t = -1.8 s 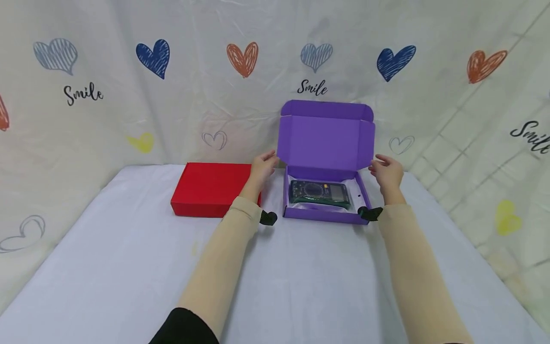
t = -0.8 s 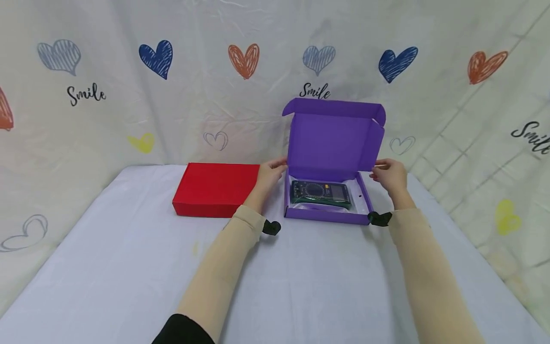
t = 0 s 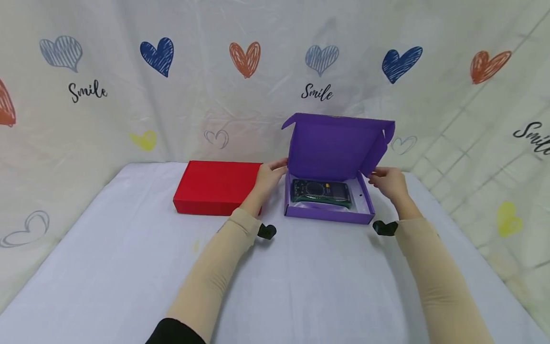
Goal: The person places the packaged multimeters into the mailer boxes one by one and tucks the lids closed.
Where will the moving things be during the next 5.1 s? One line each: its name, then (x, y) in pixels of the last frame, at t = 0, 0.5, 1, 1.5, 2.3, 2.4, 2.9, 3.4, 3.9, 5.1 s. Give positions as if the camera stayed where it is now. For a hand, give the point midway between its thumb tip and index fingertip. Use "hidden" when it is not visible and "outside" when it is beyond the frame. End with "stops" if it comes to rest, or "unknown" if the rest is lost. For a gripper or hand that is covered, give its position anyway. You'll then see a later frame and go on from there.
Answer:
purple mailer box: (333, 172) (332, 172) (334, 174) (334, 175) (333, 178) (330, 177) (328, 180) (328, 183) stops
left hand: (295, 163) (299, 154) (302, 157) (304, 152) (303, 155) (301, 152) (296, 155) (293, 163) (290, 171) (295, 153)
right hand: (378, 172) (386, 153) (385, 154) (385, 154) (381, 160) (379, 161) (378, 167) (382, 174) (381, 177) (385, 162)

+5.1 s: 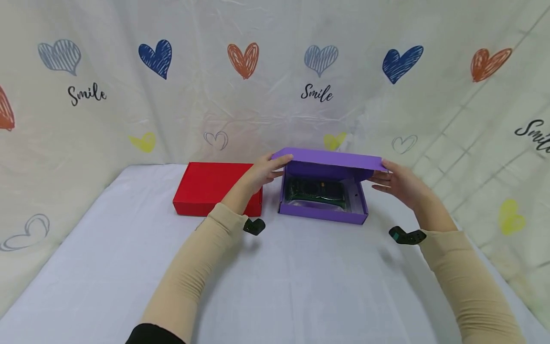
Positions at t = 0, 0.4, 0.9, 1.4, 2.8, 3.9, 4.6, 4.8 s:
left hand: (294, 153) (293, 159) (292, 165) (293, 171) (294, 190) (296, 196) stops
right hand: (385, 162) (383, 173) (379, 182) (378, 188) (375, 203) stops

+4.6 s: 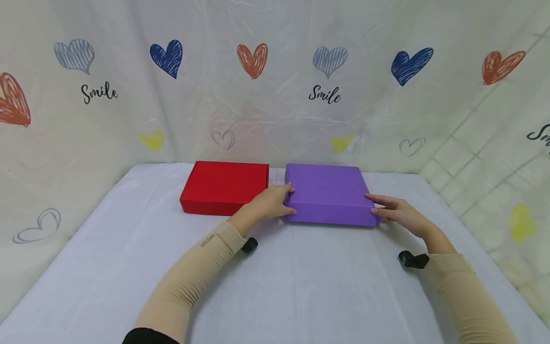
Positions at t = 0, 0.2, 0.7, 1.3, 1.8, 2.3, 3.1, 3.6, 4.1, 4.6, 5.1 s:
left hand: (302, 201) (302, 201) (302, 200) (304, 195) (300, 195) (296, 204) (298, 207) (299, 211) (299, 213) (299, 207) (298, 199)

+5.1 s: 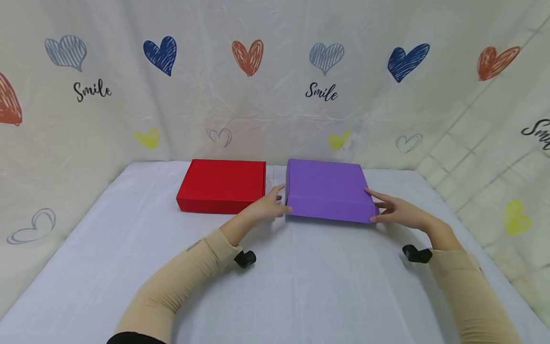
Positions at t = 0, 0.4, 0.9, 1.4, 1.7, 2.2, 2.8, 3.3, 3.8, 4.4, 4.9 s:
left hand: (295, 197) (298, 191) (300, 195) (299, 193) (298, 194) (299, 194) (299, 195) (299, 195) (301, 195) (307, 193) (308, 194)
right hand: (377, 204) (382, 211) (382, 213) (382, 215) (383, 216) (385, 218) (385, 217) (385, 213) (373, 201) (367, 198) (366, 198)

